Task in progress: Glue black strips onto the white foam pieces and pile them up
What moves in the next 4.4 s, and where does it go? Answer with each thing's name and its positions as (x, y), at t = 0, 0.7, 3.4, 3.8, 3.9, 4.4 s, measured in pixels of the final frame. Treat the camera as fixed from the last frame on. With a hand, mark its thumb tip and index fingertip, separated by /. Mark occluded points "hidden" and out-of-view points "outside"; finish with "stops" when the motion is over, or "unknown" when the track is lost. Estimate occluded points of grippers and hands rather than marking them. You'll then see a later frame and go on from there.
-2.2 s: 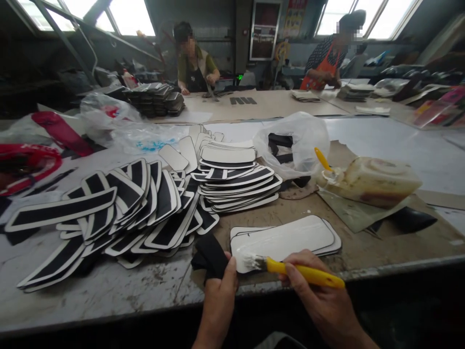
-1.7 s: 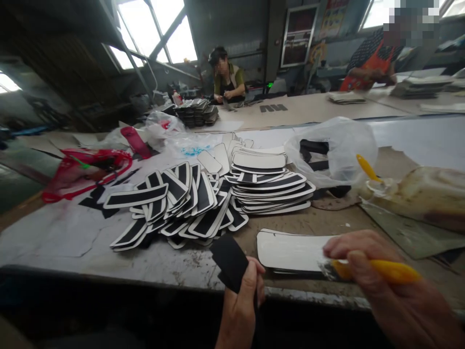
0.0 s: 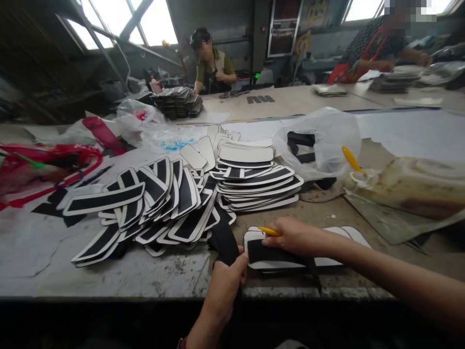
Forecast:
yellow-handled glue brush: (270, 232) (266, 233) (357, 216) (404, 245) (417, 256) (426, 287)
bunch of black strips: (224, 242) (227, 242) hidden hidden (223, 260) (226, 275)
white foam piece: (299, 247) (299, 247) (289, 252) (303, 259) (309, 265) (318, 282)
black strip: (289, 255) (290, 255) (289, 253) (303, 260) (309, 265) (317, 283)
right hand: (266, 244)/(278, 248) (263, 244)/(269, 247) (344, 214)/(354, 228) (362, 235)/(379, 254) (370, 242)/(378, 257) (382, 267)/(381, 278)

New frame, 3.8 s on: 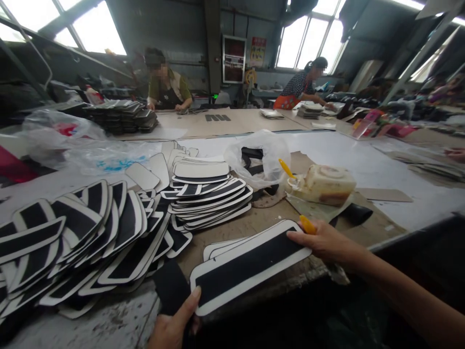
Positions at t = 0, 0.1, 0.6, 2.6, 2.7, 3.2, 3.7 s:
yellow-handled glue brush: (312, 233) (319, 239) (327, 262) hidden (321, 265) (310, 259) (306, 256)
bunch of black strips: hidden (170, 294) (174, 311) (164, 315) (166, 316) (162, 319) (162, 319)
white foam piece: (251, 266) (254, 270) (262, 285) (257, 290) (258, 291) (252, 292) (248, 293)
black strip: (251, 267) (254, 270) (262, 285) (257, 290) (258, 291) (252, 292) (248, 293)
right hand: (289, 231)/(302, 244) (293, 237)/(301, 247) (303, 254)/(305, 264) unknown

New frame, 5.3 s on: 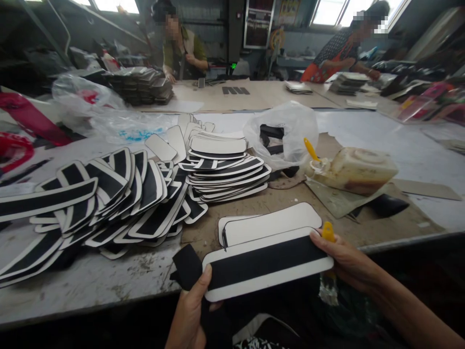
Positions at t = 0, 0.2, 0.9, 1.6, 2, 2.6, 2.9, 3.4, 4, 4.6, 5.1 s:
yellow-handled glue brush: (328, 244) (329, 243) (333, 243) (332, 222) (332, 212) (348, 232) (360, 240) (291, 229) (300, 222) (342, 219) (295, 257)
bunch of black strips: (187, 267) (186, 267) (185, 268) (186, 260) (161, 224) (166, 194) (146, 188) (175, 214) (203, 239) (206, 237) (202, 239)
white foam piece: (267, 263) (263, 262) (271, 253) (266, 252) (249, 208) (208, 154) (211, 159) stops
black strip: (267, 263) (263, 262) (269, 254) (266, 252) (250, 208) (208, 154) (211, 159) stops
left hand: (215, 267)/(213, 264) (216, 262)/(215, 260) (214, 261)/(212, 257) (211, 258)/(212, 262) (192, 218)/(188, 235) (177, 157)/(170, 159) (180, 173)/(173, 180) unknown
right hand: (308, 235)/(302, 243) (315, 231)/(306, 245) (307, 236)/(311, 246) unknown

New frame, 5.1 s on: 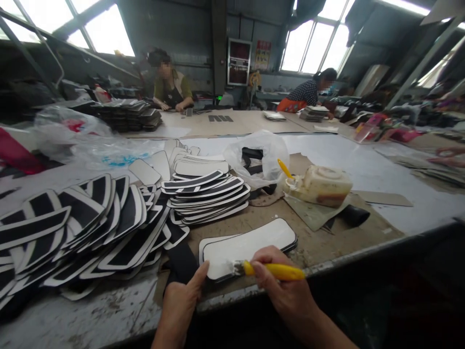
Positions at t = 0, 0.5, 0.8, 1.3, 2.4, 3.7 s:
yellow-handled glue brush: (267, 270) (242, 279) (253, 283) hidden (223, 246) (286, 231)
bunch of black strips: (182, 264) (193, 293) (200, 302) (174, 312) (183, 262) (177, 259)
black strip: hidden hidden (221, 281) hidden (245, 258) (248, 253)
left hand: (209, 259)/(198, 296) (217, 293)/(226, 321) (228, 299)/(238, 312) (204, 301)/(209, 314) (207, 259)/(204, 267) (203, 262)/(194, 298)
right hand: (260, 264)/(255, 271) (212, 286)/(222, 287) (229, 278)/(235, 289) unknown

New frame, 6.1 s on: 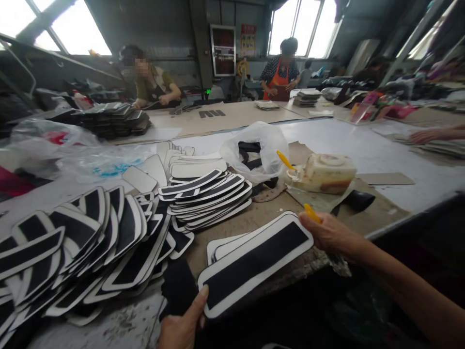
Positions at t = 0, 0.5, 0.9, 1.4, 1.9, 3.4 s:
yellow-handled glue brush: (315, 217) (323, 244) (324, 248) (303, 241) stops
bunch of black strips: (179, 288) (178, 304) (179, 305) (168, 306) (168, 304) (171, 302)
white foam piece: (256, 263) (263, 281) (265, 279) (248, 278) stops
black strip: (256, 264) (263, 280) (265, 278) (248, 279) stops
left hand: (208, 286)/(200, 330) (209, 303)/(206, 303) (205, 303)/(207, 314) (201, 295)/(202, 293) (197, 296)/(198, 294) (201, 293)/(202, 292)
right hand: (295, 217)/(302, 234) (299, 237)/(300, 243) (298, 241)/(295, 249) (285, 241)/(296, 253) stops

